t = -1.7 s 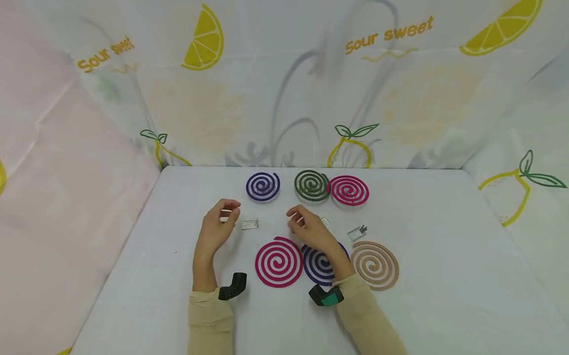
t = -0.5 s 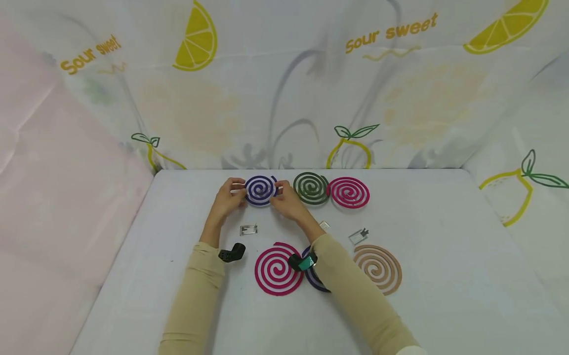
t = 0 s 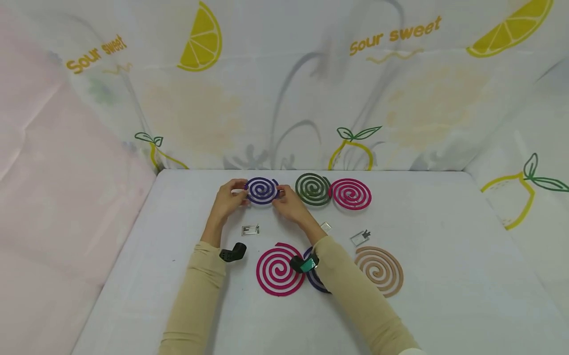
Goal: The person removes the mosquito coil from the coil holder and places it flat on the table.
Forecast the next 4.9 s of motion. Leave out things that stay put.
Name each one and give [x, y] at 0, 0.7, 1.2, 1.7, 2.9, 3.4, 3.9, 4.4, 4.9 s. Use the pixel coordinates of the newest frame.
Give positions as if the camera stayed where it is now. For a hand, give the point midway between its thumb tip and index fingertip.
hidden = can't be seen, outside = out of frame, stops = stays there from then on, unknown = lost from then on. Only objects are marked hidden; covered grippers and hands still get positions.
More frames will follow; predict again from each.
small purple mosquito coil: [262, 190] [262, 189] [259, 191] [258, 194] [244, 207] [237, 229] [231, 247] [235, 253] [236, 253]
left hand: [242, 187] [242, 185] [240, 187] [237, 190] [223, 201] [215, 224] [211, 241] [214, 249] [216, 253]
right hand: [270, 195] [270, 193] [270, 195] [269, 198] [258, 211] [252, 225] [245, 239] stops

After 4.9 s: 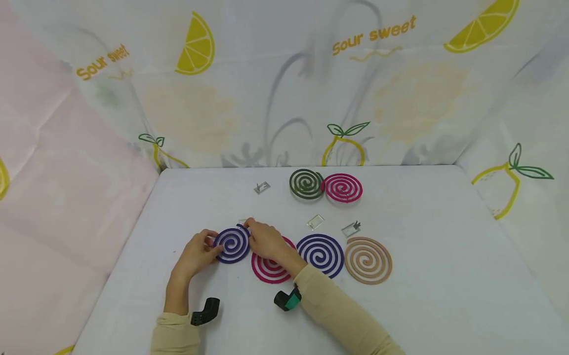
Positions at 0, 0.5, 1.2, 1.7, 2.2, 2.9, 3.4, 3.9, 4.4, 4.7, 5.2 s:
left hand: [214, 245] [216, 247] [218, 245] [217, 242] [227, 209] [269, 195] [292, 189] [311, 185] [319, 184] [323, 184] [324, 185]
right hand: [241, 233] [241, 235] [242, 236] [243, 235] [250, 226] [282, 203] [310, 191] [336, 186] [359, 184] [356, 189] [355, 191]

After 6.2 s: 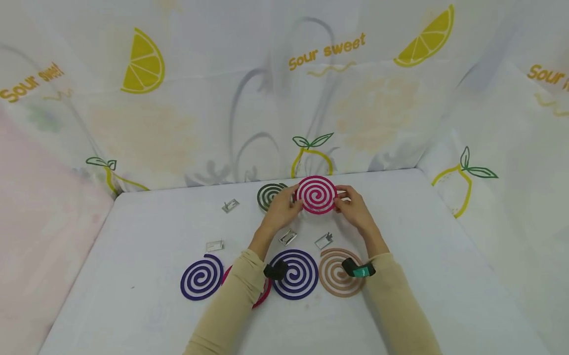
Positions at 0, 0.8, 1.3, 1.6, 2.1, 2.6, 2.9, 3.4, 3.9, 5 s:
small pink mosquito coil: [317, 194] [329, 204] [338, 210] [345, 214] [354, 221] [355, 229] [357, 230] [356, 234] stops
left hand: [296, 193] [305, 201] [312, 207] [321, 212] [329, 219] [332, 226] [333, 228] [331, 234] [317, 218] [249, 197]
right hand: [331, 194] [344, 202] [354, 208] [361, 209] [369, 216] [369, 223] [369, 225] [370, 225] [348, 209] [286, 199]

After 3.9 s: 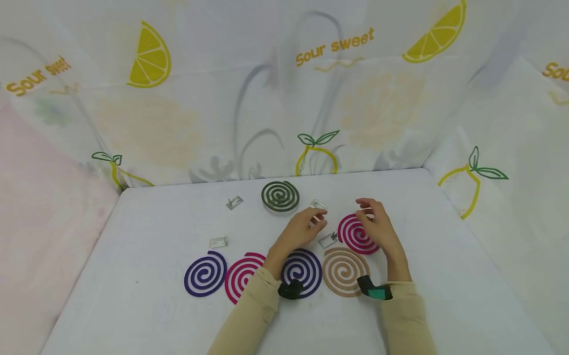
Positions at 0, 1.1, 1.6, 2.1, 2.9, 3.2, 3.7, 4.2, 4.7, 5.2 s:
green mosquito coil: [280, 195] [280, 195] [280, 196] [277, 195] [275, 197] [274, 195] [258, 191] [235, 197] [200, 213] [186, 227]
left hand: [321, 217] [254, 194] [258, 200] [257, 199] [255, 202] [253, 201] [236, 194] [210, 198] [173, 215] [160, 230]
right hand: [353, 208] [291, 197] [290, 202] [288, 202] [287, 203] [286, 203] [272, 203] [249, 211] [215, 224] [201, 238]

